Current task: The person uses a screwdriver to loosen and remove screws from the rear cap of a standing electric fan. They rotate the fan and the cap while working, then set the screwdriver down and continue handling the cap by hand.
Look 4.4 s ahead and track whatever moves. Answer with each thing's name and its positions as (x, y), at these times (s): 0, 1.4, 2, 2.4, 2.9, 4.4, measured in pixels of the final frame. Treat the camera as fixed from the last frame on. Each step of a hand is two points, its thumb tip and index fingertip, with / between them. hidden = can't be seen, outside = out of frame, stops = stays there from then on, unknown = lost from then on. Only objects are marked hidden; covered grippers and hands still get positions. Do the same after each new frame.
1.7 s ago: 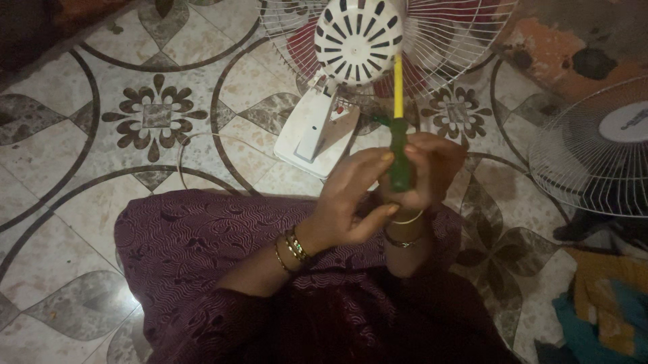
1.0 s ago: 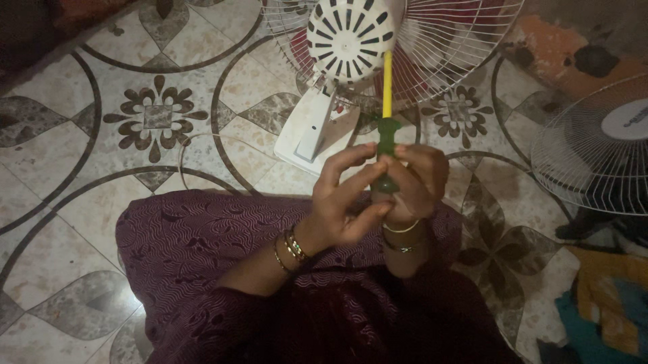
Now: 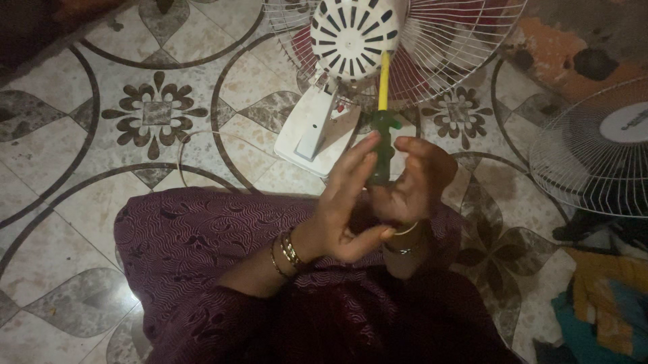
green and yellow screwdriver: (383, 113) (414, 116) (400, 105) (373, 102) (374, 98) (405, 121)
left hand: (391, 232)/(372, 156) (403, 223)/(402, 162) (401, 219)/(389, 156) (352, 165)/(350, 133) (368, 170)/(370, 148) (379, 193)/(369, 172)
right hand: (373, 173)/(405, 153) (426, 172)/(444, 162) (384, 166)/(405, 150) (360, 149)/(370, 131) (358, 145)/(377, 130) (394, 143)/(410, 131)

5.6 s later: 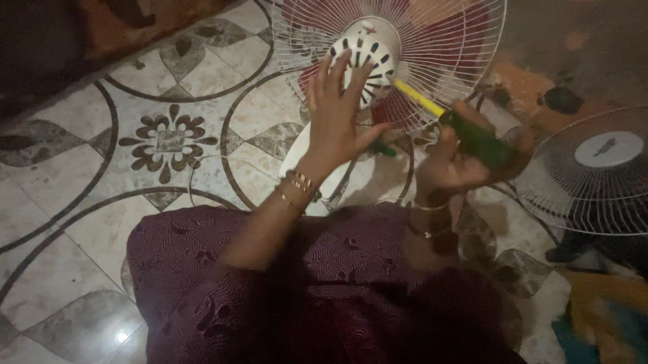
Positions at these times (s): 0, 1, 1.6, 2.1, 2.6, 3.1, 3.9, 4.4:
green and yellow screwdriver: (446, 117) (419, 115) (433, 116) (465, 141) (449, 135) (460, 130) (430, 162) (454, 192)
white electric fan with red blades: (362, 71) (357, 63) (356, 64) (355, 67) (356, 66) (356, 70) (349, 73) (367, 81)
left hand: (384, 124)/(368, 69) (382, 94)/(370, 39) (379, 99)/(370, 42) (380, 99)/(354, 43) (385, 101)/(352, 41) (360, 121)/(338, 85) (329, 141)/(321, 125) (363, 156)/(338, 146)
right hand: (447, 115)/(501, 119) (431, 150)/(469, 133) (467, 155)/(502, 136) (521, 178)/(562, 172) (498, 165)/(538, 163) (495, 161)/(541, 162) (471, 208)/(506, 193) (469, 229)/(525, 248)

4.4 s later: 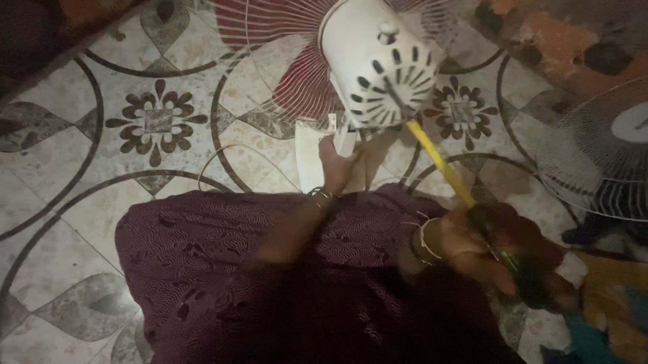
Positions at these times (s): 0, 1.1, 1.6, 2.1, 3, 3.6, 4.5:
green and yellow screwdriver: (461, 192) (427, 175) (404, 133) (392, 110) (342, 160) (267, 188) (267, 188)
white electric fan with red blades: (367, 65) (358, 66) (358, 66) (358, 66) (358, 66) (361, 67) (330, 72)
left hand: (363, 146)/(336, 136) (347, 138)/(325, 114) (325, 125)/(304, 97) (328, 123)/(320, 106) (295, 167)/(301, 162) (253, 169)/(249, 168) (312, 145)/(292, 128)
right hand: (477, 239)/(540, 262) (483, 248)/(507, 217) (454, 143)/(475, 129) (441, 96)/(458, 84) (364, 156)/(366, 156) (324, 142)/(347, 127) (305, 143)/(307, 130)

